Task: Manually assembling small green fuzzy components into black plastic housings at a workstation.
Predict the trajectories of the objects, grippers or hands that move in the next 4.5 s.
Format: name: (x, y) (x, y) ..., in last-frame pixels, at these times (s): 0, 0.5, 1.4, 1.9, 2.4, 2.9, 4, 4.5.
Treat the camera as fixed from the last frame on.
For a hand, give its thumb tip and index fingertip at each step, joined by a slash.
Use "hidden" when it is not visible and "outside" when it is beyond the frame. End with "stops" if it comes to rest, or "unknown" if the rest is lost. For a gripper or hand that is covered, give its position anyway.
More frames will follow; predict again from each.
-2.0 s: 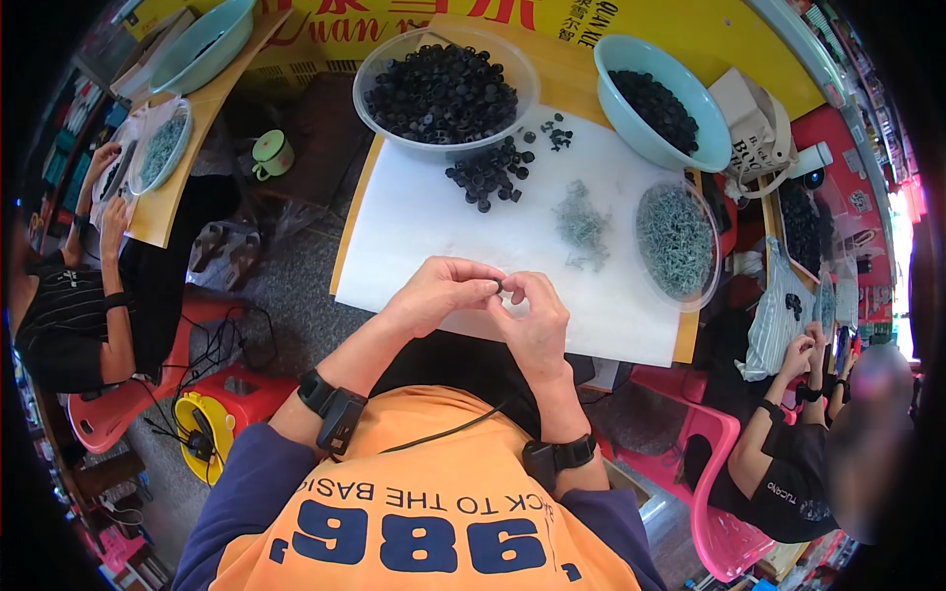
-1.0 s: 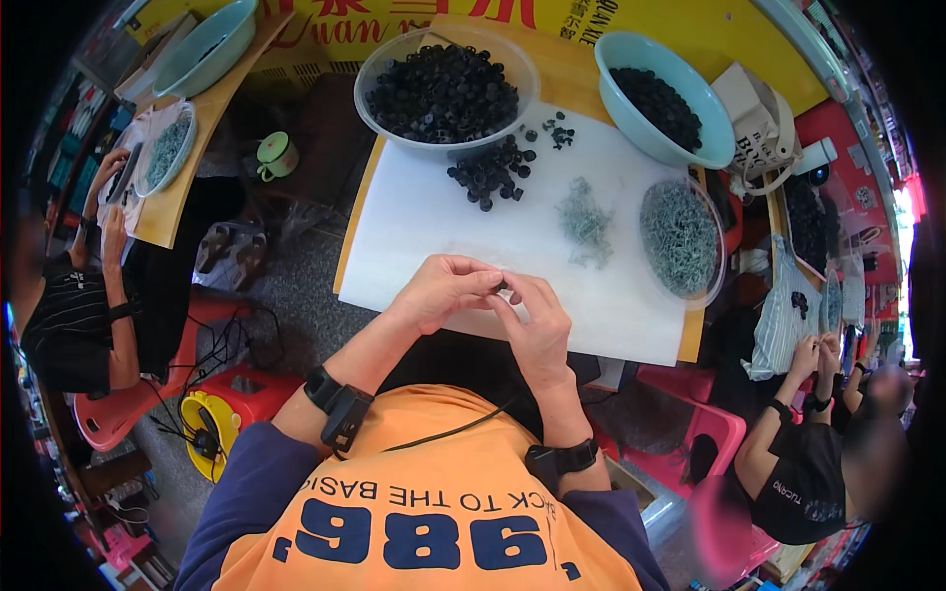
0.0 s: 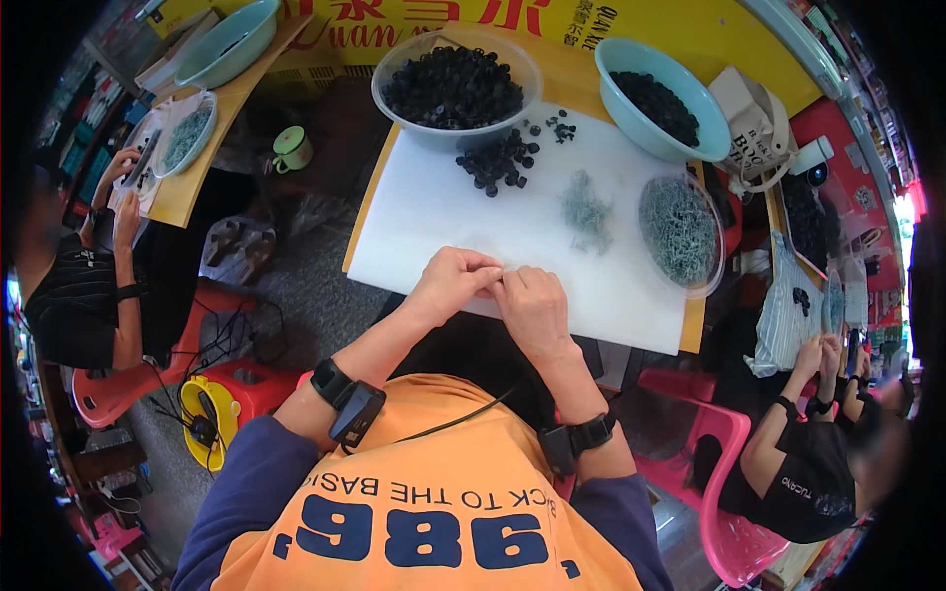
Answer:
black round plastic housing: (487, 263) (469, 264) (489, 291) (495, 301) (498, 299) (499, 305) (489, 296) (491, 299)
left hand: (495, 269)/(499, 270) (459, 255)/(471, 251) (476, 279)/(487, 279) (479, 288)/(490, 288) (480, 289)/(489, 289) unknown
right hand: (495, 282)/(507, 287) (483, 309)/(498, 301) (496, 310)/(513, 292) (507, 310)/(516, 296) (503, 310)/(511, 291) (503, 311)/(511, 295) (513, 312)/(516, 293) (511, 315)/(518, 298)

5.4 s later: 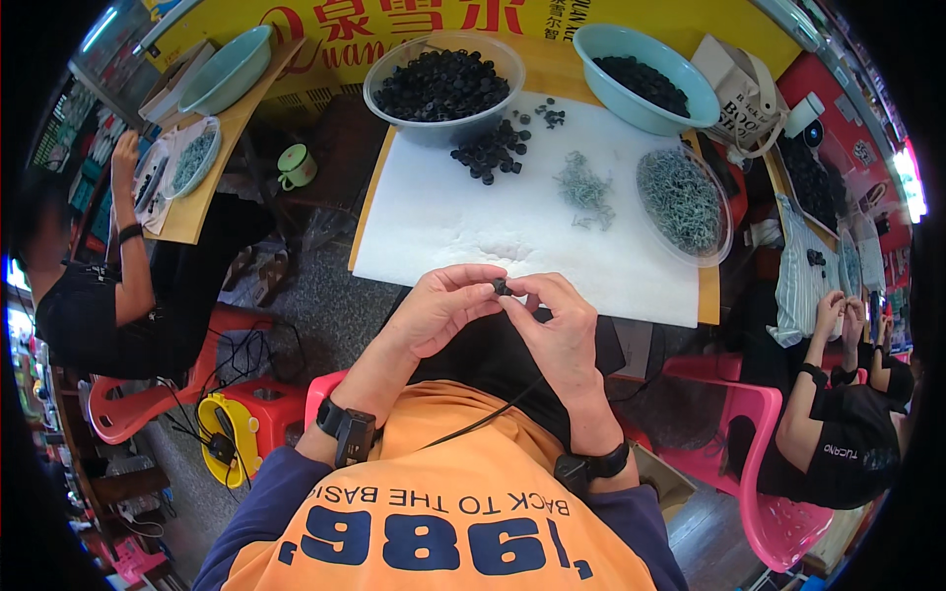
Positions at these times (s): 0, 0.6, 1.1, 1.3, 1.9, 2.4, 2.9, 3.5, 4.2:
black round plastic housing: (500, 285) (500, 303) (502, 299) (503, 299) (538, 277) (654, 147) hidden hidden hidden
left hand: (484, 283)/(499, 270) (488, 296)/(504, 265) (490, 294)/(503, 258) (489, 294)/(498, 257) (479, 259)/(495, 246) (458, 199)/(462, 189) (452, 198)/(455, 195) (497, 230)/(507, 211) (511, 207)/(513, 189)
right hand: (507, 299)/(516, 282) (497, 317)/(499, 289) (495, 315)/(500, 288) (493, 311)/(500, 287) (530, 290)/(531, 272) (651, 150)/(648, 136) (504, 184)/(508, 169) (506, 228)/(505, 221) (615, 257)/(609, 241)

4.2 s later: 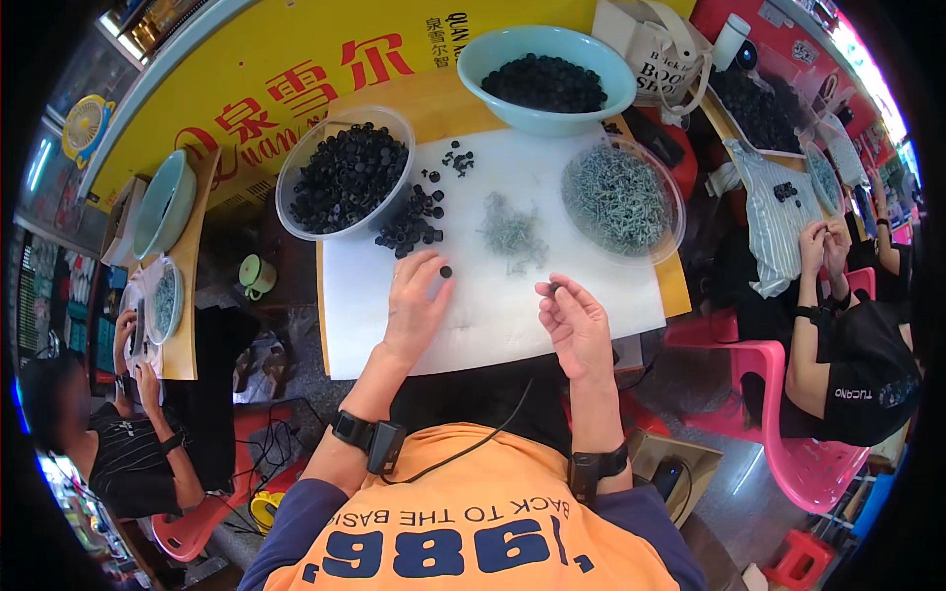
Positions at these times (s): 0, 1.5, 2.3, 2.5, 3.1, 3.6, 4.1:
small black plastic insert: (553, 288) (510, 305) (503, 305) (501, 307) (498, 306) (490, 311) (499, 300)
left hand: (446, 275)/(441, 258) (492, 306)/(495, 304) (488, 296)/(490, 298) (486, 298)/(488, 309) (484, 305)/(489, 307) (475, 309)/(480, 310) (453, 278)/(450, 261)
right hand: (558, 291)/(550, 276) (518, 307)/(507, 289) (504, 316)/(501, 294) (504, 316)/(501, 294) (500, 316)/(497, 296) (491, 319)/(489, 301) (497, 308)/(497, 288)

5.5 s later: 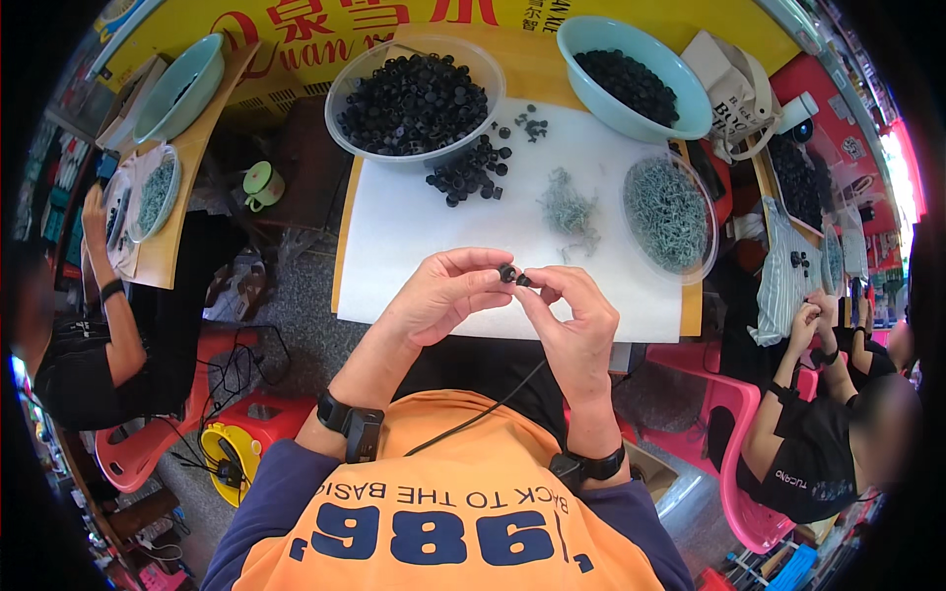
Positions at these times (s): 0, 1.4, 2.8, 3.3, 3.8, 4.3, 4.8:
black round plastic housing: (507, 273) (512, 280) (507, 315) (504, 306) (531, 230) hidden hidden
left hand: (490, 271)/(505, 255) (492, 274)/(505, 264) (497, 310)/(517, 273) (494, 300)/(513, 275) (488, 264)/(501, 253) (431, 214)/(430, 204) (454, 229)/(453, 206)
right hand: (522, 289)/(530, 270) (518, 294)/(526, 276) (498, 328)/(501, 300) (498, 315)/(498, 295) (532, 243)/(534, 228) (501, 180)/(493, 165) (472, 229)/(469, 212)

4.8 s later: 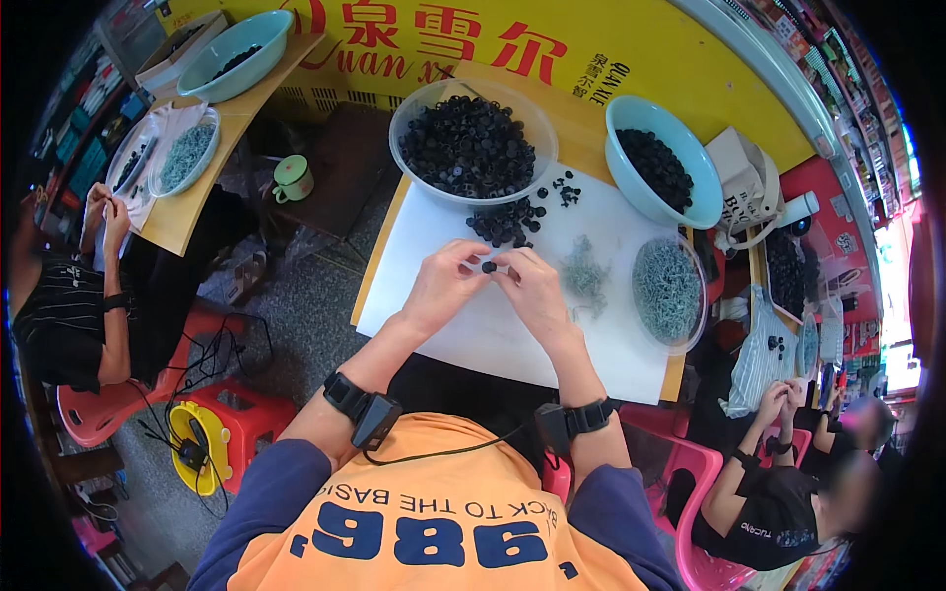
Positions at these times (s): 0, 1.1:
black round plastic housing: (489, 267) (518, 289)
left hand: (482, 271)/(485, 249) (509, 296)/(515, 279)
right hand: (496, 274)/(497, 258) (545, 319)/(556, 310)

